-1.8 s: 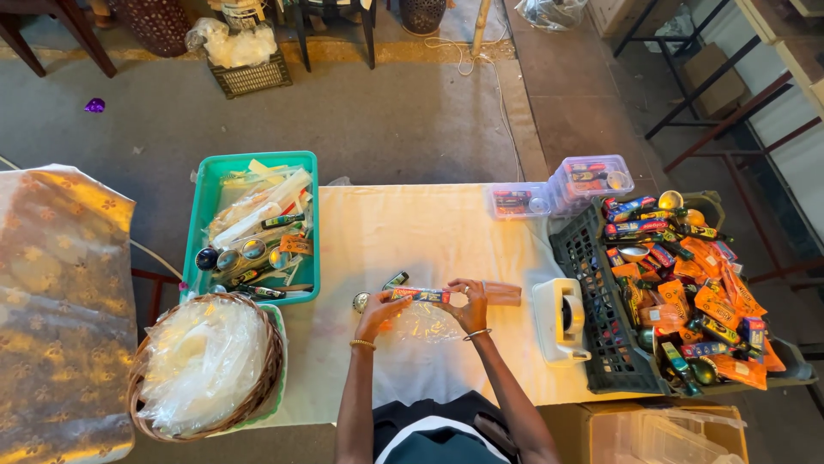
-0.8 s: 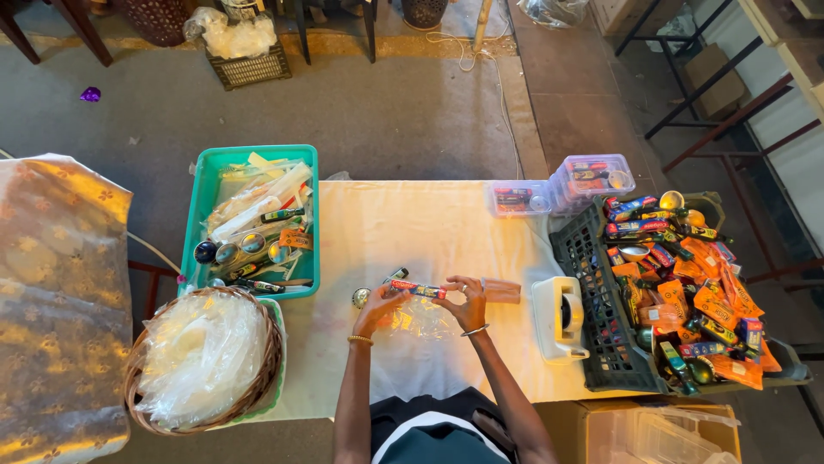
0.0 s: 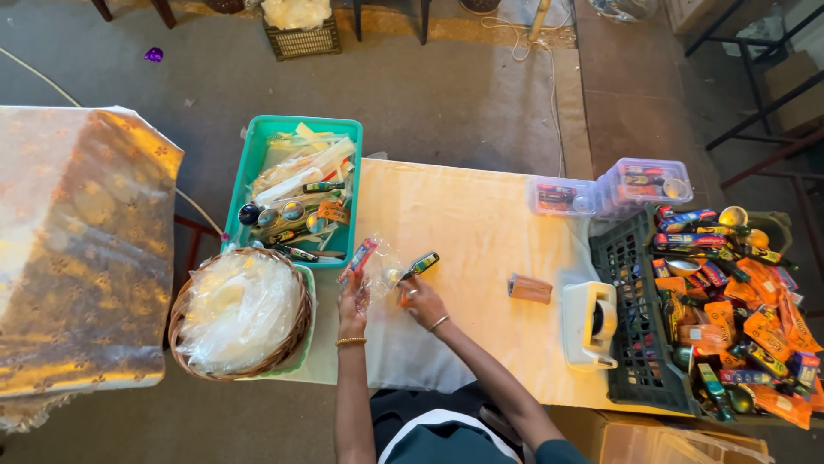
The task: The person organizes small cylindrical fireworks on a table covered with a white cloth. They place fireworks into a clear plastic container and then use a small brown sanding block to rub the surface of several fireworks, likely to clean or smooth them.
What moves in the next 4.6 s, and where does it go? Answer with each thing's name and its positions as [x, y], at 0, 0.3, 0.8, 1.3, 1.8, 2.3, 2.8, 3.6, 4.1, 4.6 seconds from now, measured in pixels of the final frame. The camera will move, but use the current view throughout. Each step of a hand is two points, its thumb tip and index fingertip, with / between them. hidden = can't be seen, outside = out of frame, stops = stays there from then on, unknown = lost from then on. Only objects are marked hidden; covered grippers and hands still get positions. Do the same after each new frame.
red and blue tube pack: [359, 259] [358, 259] [372, 257] [379, 258] [411, 261] [423, 260] [447, 266] [411, 253] [425, 258] [431, 257]
clear plastic bag: [375, 268] [373, 270] [388, 267] [397, 269] [430, 274] [442, 273] [452, 286] [432, 265] [441, 266] [447, 268]
small dark green tube: [421, 264] [422, 263] [424, 268] [430, 277] [490, 250] [493, 252] [451, 278] [417, 265] [430, 268] [434, 269]
orange packet: [407, 293] [407, 293] [407, 293] [407, 293] [407, 293] [407, 293] [407, 293] [407, 293] [475, 307] [536, 271]
left hand: [348, 271]/[358, 269] [350, 271]/[356, 267] [363, 266]/[374, 263] [370, 267]/[378, 262] [403, 268]/[407, 268] [414, 266]/[418, 266] [430, 271]/[436, 271] [414, 270]/[408, 263] [430, 277]/[424, 268] [436, 287]/[430, 268]
right hand: [409, 305]/[404, 281] [410, 319]/[405, 295] [413, 296]/[409, 279] [428, 301]/[423, 296] [501, 264]/[507, 257] [508, 260]/[517, 254] [478, 271]/[484, 261] [477, 279]/[485, 272] [463, 325]/[455, 305] [514, 269]/[519, 260]

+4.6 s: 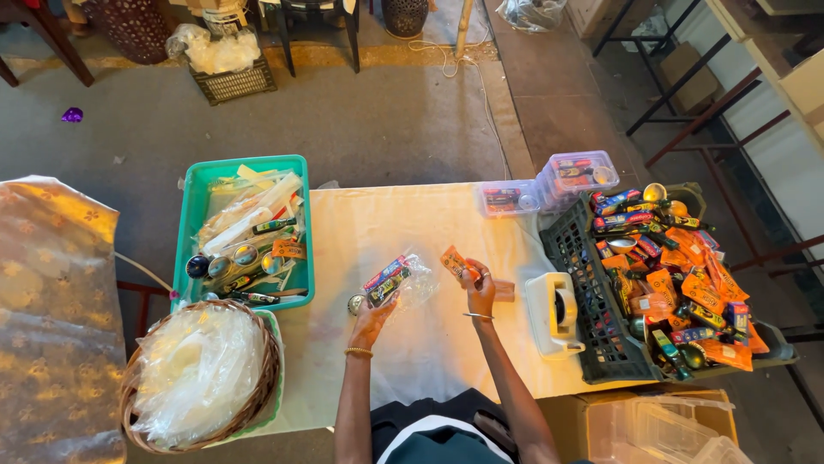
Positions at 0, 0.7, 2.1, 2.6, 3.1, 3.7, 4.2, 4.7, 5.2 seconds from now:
red and blue tube pack: [385, 273] [392, 272] [420, 281] [417, 280] [454, 304] [462, 289] [449, 296] [430, 296] [437, 296]
clear plastic bag: [403, 281] [407, 282] [424, 298] [421, 297] [433, 312] [441, 298] [433, 302] [412, 301] [422, 301]
small dark green tube: [390, 284] [396, 282] [419, 294] [411, 291] [440, 308] [448, 292] [437, 298] [419, 300] [427, 298]
orange packet: [457, 264] [449, 265] [419, 312] [407, 306] [420, 319] [425, 299] [418, 307] [402, 303] [411, 302]
left hand: [395, 302]/[386, 284] [399, 303]/[389, 282] [414, 316]/[408, 286] [403, 313]/[406, 296] [409, 318]/[419, 310] [397, 307]/[398, 307] [422, 299]/[420, 291] [398, 293]/[404, 291] [401, 292]/[402, 290]
right hand: [465, 269]/[468, 260] [466, 263]/[468, 256] [444, 308]/[445, 299] [467, 284]/[482, 262] [434, 324]/[428, 307] [439, 299]/[441, 291] [429, 304]/[433, 293] [444, 291]/[446, 275] [441, 291]/[442, 287]

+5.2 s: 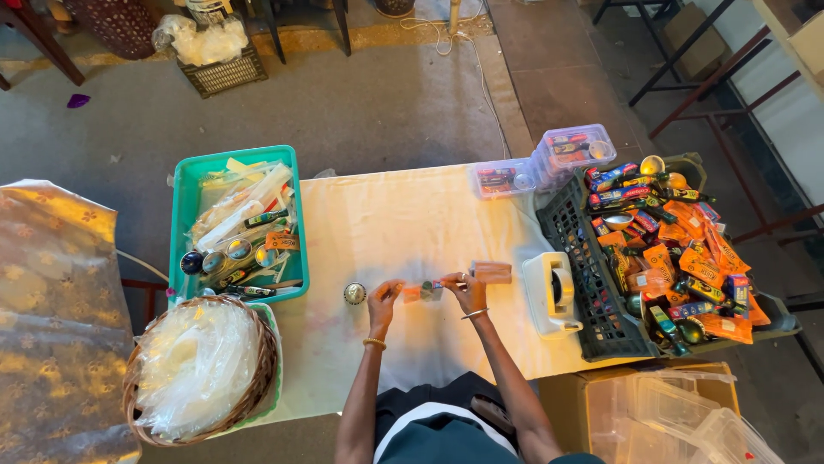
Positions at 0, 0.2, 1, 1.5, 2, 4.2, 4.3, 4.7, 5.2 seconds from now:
red and blue tube pack: [438, 286] [439, 283] [436, 280] [438, 280] [442, 290] [325, 310] stops
clear plastic bag: [422, 291] [423, 289] [421, 285] [420, 287] [420, 292] [310, 316] stops
small dark green tube: [427, 289] [428, 285] [426, 285] [426, 286] [428, 291] [315, 311] stops
orange packet: [411, 294] [412, 292] [411, 291] [410, 291] [410, 294] [291, 319] stops
clear plastic hinged container: hidden hidden hidden hidden hidden hidden [541, 331] [535, 411] [436, 342]
right hand: [441, 280]/[442, 277] [444, 280]/[444, 277] [449, 285]/[446, 282] [443, 283]/[448, 276] [446, 295]/[448, 284] [488, 304]/[506, 290] [488, 321]/[504, 308] [510, 387]/[531, 380] [477, 335]/[482, 317]

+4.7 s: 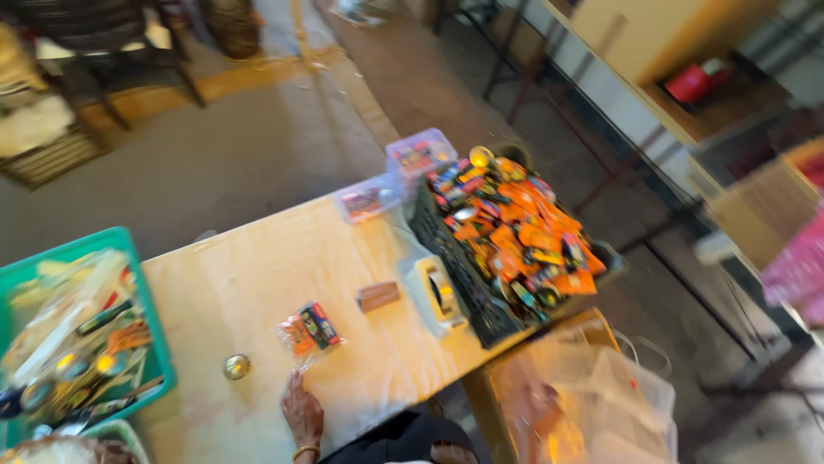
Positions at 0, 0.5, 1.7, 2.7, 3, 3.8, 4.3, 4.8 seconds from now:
small dark green tube: [315, 329] [315, 329] [315, 329] [315, 329] [315, 329] [315, 329] [361, 324] [389, 321]
clear plastic hinged container: [547, 425] [447, 359] [387, 302] [407, 284] [409, 282] [371, 297] [368, 302] [373, 291]
left hand: [308, 392]/[295, 370] [349, 381]/[338, 363] [377, 334]/[330, 311] [412, 322]/[401, 307] [394, 297]/[374, 278] [370, 311]/[388, 322] [376, 328]/[374, 332] [367, 329]/[365, 323]
right hand: [521, 402]/[542, 394] [488, 351]/[492, 333] [384, 332]/[394, 321] [413, 308]/[418, 306] [414, 309]/[419, 307] [380, 319]/[387, 308] [399, 295]/[405, 292] [399, 302]/[406, 282]

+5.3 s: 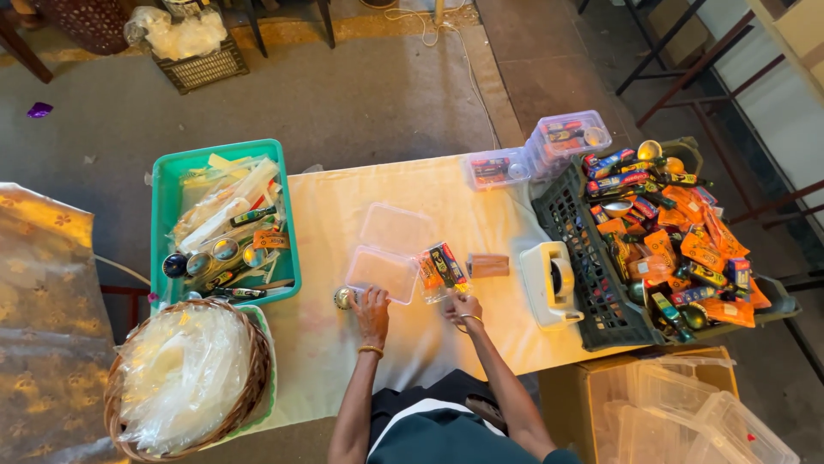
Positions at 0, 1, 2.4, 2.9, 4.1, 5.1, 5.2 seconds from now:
red and blue tube pack: [453, 263] [483, 250] [413, 280] [411, 279] [406, 284] [415, 277] [415, 277]
clear plastic bag: [440, 272] [469, 270] [414, 298] [410, 297] [406, 302] [417, 293] [417, 293]
small dark green tube: [443, 268] [474, 249] [415, 287] [414, 289] [406, 296] [417, 292] [417, 292]
orange packet: [430, 273] [457, 272] [416, 310] stops
small round metal tin: [344, 298] [344, 298] [344, 298] [344, 298] [344, 298] [435, 296] [439, 291]
clear plastic hinged container: [386, 264] [404, 270] [413, 275] stops
left hand: [388, 299]/[386, 292] [424, 314]/[426, 302] [405, 306]/[404, 280] [402, 304]/[406, 281] [391, 300]/[396, 278] [432, 298]/[423, 281] [427, 289]/[427, 282]
right hand: [448, 289]/[449, 302] [480, 266]/[480, 264] [436, 281]/[433, 286] [427, 289]/[433, 266] [426, 301]/[412, 280] [451, 278]/[454, 270] [440, 284]/[442, 273]

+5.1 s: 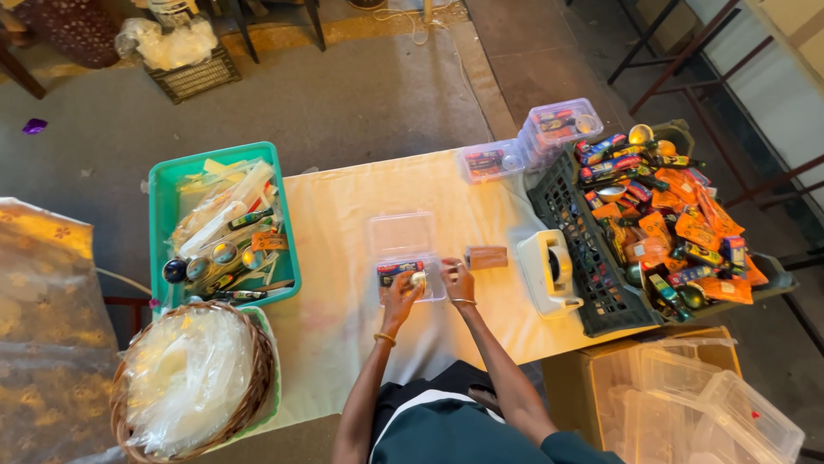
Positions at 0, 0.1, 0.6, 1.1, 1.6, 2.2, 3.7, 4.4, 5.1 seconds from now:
red and blue tube pack: [398, 267] [398, 267] [398, 267] [398, 267] [398, 267] [398, 267] [398, 267] [398, 253] [510, 104]
clear plastic bag: [400, 280] [400, 280] [400, 280] [400, 280] [400, 280] [400, 280] [400, 280] [400, 266] [526, 104]
small dark green tube: [390, 278] [390, 278] [390, 278] [390, 278] [390, 278] [390, 278] [390, 278] [400, 261] [547, 80]
orange packet: [388, 293] [388, 293] [388, 293] [388, 293] [388, 293] [388, 293] [388, 293] [402, 274] [560, 84]
small round metal tin: [417, 278] [422, 275] [435, 283] [434, 282] [435, 283] [434, 286] [427, 274] [429, 276] [511, 139]
clear plastic hinged container: [406, 264] [406, 264] [406, 264] [406, 264] [406, 264] [406, 264] [405, 267] [406, 271] [491, 147]
left hand: [423, 288]/[412, 272] [417, 280]/[417, 273] [422, 304]/[424, 287] [434, 319]/[440, 284] [429, 311]/[442, 285] [427, 314]/[441, 287] [383, 283]/[363, 273] [383, 287]/[375, 283] [476, 175]/[475, 173]
right hand: [441, 268]/[444, 260] [430, 274]/[432, 264] [439, 282]/[444, 274] [441, 278]/[448, 270] [442, 281]/[445, 277] [445, 272]/[450, 272] [436, 275]/[441, 275] [443, 276]/[442, 288] [450, 311]/[447, 313]

